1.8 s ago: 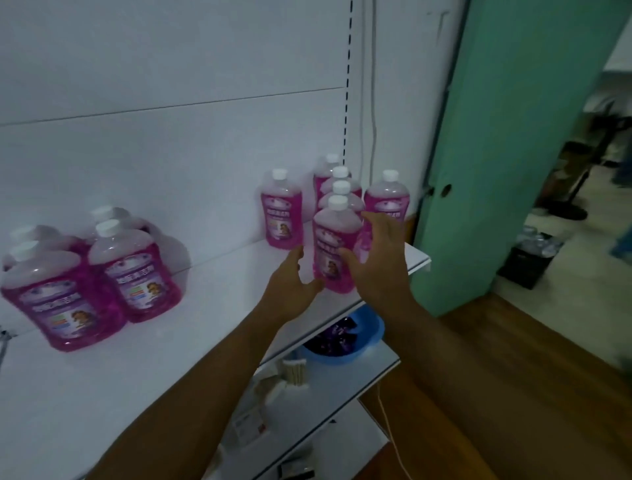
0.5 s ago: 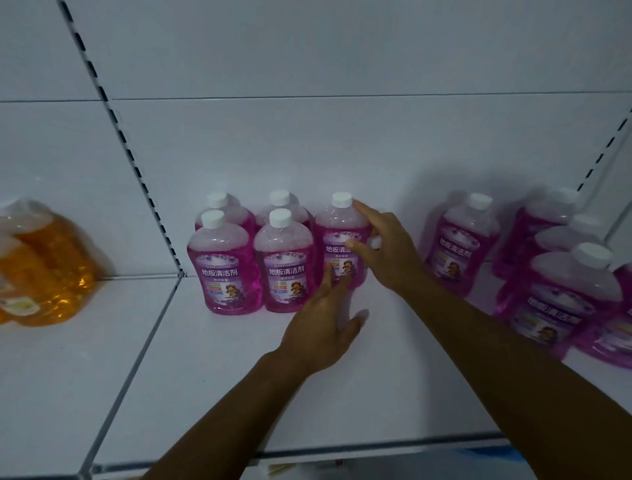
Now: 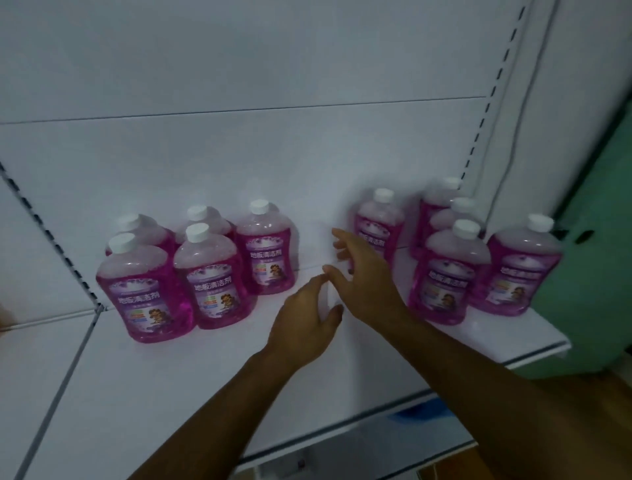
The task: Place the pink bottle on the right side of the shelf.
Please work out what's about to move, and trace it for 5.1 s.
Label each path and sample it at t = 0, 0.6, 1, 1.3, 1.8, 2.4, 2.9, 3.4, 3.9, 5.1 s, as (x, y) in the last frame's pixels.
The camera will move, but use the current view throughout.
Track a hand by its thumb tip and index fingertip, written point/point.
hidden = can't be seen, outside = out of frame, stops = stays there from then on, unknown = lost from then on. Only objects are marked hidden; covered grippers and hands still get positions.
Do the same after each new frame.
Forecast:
pink bottle with white cap: (449, 274) (464, 278) (362, 276) (286, 276) (275, 264) stops
pink bottle with white cap: (377, 230) (377, 230) (377, 230) (377, 230) (377, 230) (377, 230) (377, 230) (376, 234) (324, 233) (314, 209)
left hand: (343, 301)/(332, 269) (442, 313)/(446, 275) (364, 307)/(355, 269) (291, 311)/(283, 274) (302, 322)/(278, 280) (380, 314)/(361, 279) (419, 300)/(405, 263) (381, 262)/(376, 238) (346, 261)/(328, 235) (434, 294)/(412, 261)
right hand: (323, 265)/(332, 228) (452, 271)/(480, 228) (360, 266)/(373, 230) (284, 268)/(295, 228) (272, 261)/(281, 226) (381, 271)/(400, 237) (412, 270)/(429, 235) (374, 226)/(392, 184) (324, 229)/(322, 189) (442, 267)/(453, 240)

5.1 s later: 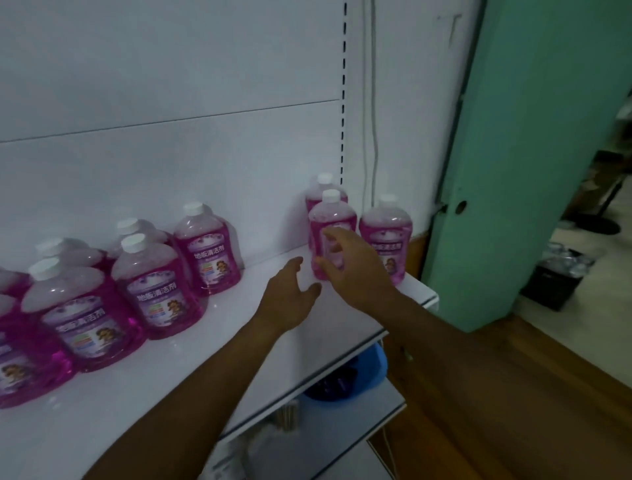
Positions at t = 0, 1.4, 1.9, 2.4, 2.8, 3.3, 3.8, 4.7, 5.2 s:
pink bottle with white cap: (386, 238) (257, 270) (225, 262) stops
pink bottle with white cap: (332, 233) (332, 233) (332, 233) (332, 233) (332, 233) (321, 236) (292, 237) (264, 218) (277, 204)
left hand: (320, 280)/(300, 254) (246, 294)/(239, 264) (235, 303)/(216, 273) (240, 304)/(230, 283) (330, 277)/(304, 251) (331, 267)/(319, 246) (314, 271)/(283, 254) (287, 258)/(265, 236) (315, 260)/(289, 243)
right hand: (316, 254)/(324, 229) (248, 262)/(248, 217) (218, 258)/(212, 210) (219, 263)/(214, 205) (314, 222)/(328, 184) (311, 235)/(321, 201) (288, 225)/(287, 207) (250, 227)/(256, 200) (275, 218)/(281, 179)

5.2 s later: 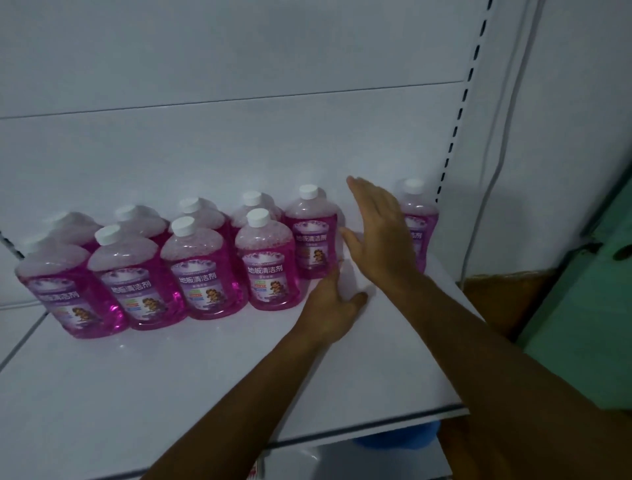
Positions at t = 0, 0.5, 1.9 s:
pink bottle with white cap: (416, 225) (411, 232) (327, 262)
left hand: (372, 287)/(350, 255) (405, 283)/(375, 252) (333, 313)/(318, 270)
right hand: (338, 225)/(355, 180) (394, 228)/(416, 185) (317, 253)/(329, 208)

